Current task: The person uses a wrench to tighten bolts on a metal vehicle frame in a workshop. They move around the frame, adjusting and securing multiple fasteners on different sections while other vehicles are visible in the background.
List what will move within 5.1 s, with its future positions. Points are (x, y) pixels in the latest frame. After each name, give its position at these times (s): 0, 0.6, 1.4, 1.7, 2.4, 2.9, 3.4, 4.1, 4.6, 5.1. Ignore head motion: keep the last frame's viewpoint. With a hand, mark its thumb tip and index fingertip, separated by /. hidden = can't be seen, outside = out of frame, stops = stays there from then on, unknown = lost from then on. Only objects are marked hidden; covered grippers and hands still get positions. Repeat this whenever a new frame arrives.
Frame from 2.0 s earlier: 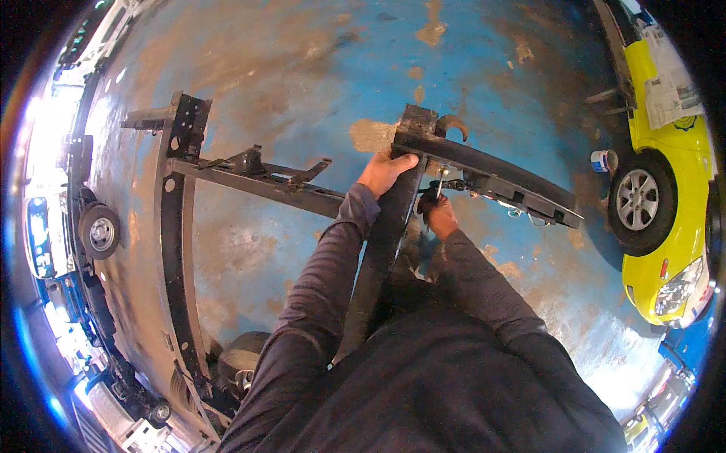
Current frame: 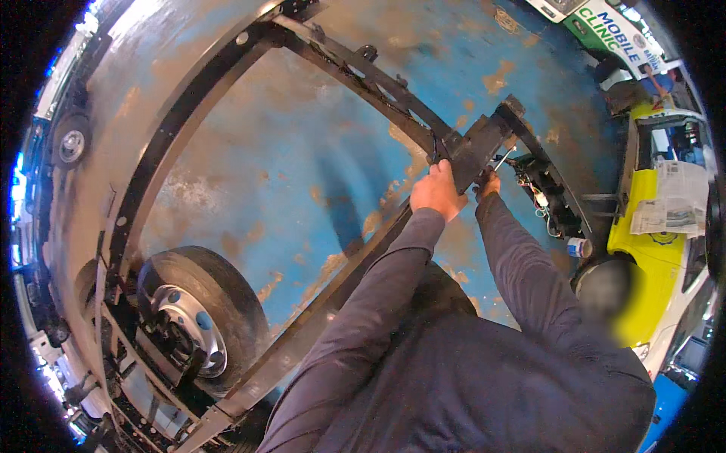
silver wrench: (500, 162) (501, 161) (497, 165) (494, 172) (480, 171) (491, 164) (514, 158) (510, 167) (491, 164) (478, 191)
left hand: (462, 198)/(443, 171) (458, 194)/(438, 169) (459, 198)/(436, 174) (455, 197)/(432, 172) (459, 199)/(435, 172) (455, 197)/(437, 171) (459, 189)/(452, 173) (456, 184)/(439, 163) (459, 196)/(438, 173) (456, 199)/(432, 174)
right hand: (487, 165)/(483, 169) (485, 169)/(481, 174) (478, 179)/(475, 175) (473, 181)/(473, 176) (461, 181)/(463, 177) (476, 172)/(471, 172) (487, 179)/(492, 173) (481, 165)/(482, 170) (479, 169)/(477, 172) (474, 210)/(473, 206)

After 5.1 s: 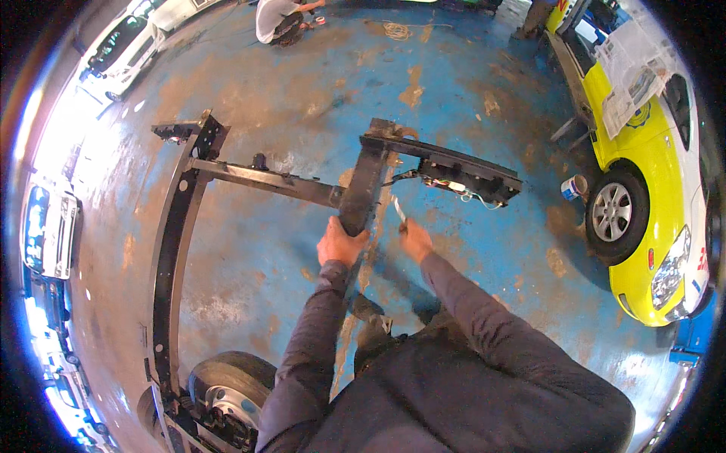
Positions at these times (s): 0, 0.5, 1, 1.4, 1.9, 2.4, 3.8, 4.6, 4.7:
silver wrench: (400, 213) (564, 301) (576, 272) (567, 183) (542, 103) (428, 75) (390, 154) stops
left hand: (366, 235)/(340, 227) (322, 221)/(307, 216) (393, 148)/(380, 146) (378, 156)/(361, 158) (401, 147)/(383, 155) (390, 155)/(394, 176) (448, 181)/(453, 188) (447, 179)/(447, 184) (444, 178)/(442, 185)
right hand: (404, 231)/(404, 227) (554, 311)/(553, 308) (573, 280)/(571, 278) (576, 225)/(574, 226) (542, 106)/(540, 109) (434, 72)/(421, 78) (388, 149)/(390, 158) stops

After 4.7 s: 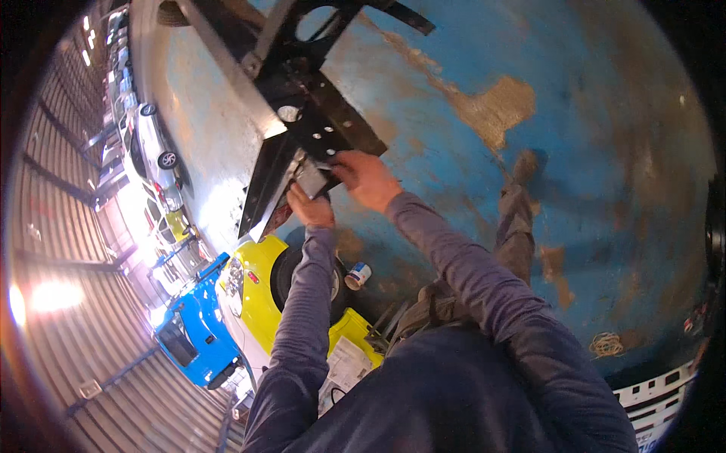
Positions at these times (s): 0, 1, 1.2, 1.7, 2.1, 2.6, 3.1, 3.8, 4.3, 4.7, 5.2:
silver wrench: (326, 166) (352, 162) (362, 168) (389, 158) (402, 150) hidden hidden hidden hidden hidden (393, 149)
left hand: (311, 189)/(290, 182) (321, 144)/(330, 147) (322, 144)/(338, 149) (333, 150)/(343, 156) (344, 153)/(351, 156) (334, 149)/(348, 160) (330, 155)/(344, 168) (335, 153)/(349, 165) (331, 149)/(344, 158) (346, 156)/(355, 160) (337, 150)/(351, 151)
right hand: (343, 169)/(340, 162) (359, 181)/(379, 177) (366, 182)/(383, 180) (384, 169)/(386, 152) (397, 156)/(393, 142) (378, 139)/(370, 125) (358, 145)/(352, 128) (359, 130)/(357, 122) (371, 141)/(375, 126) (376, 157)/(380, 140) (385, 154)/(396, 143)

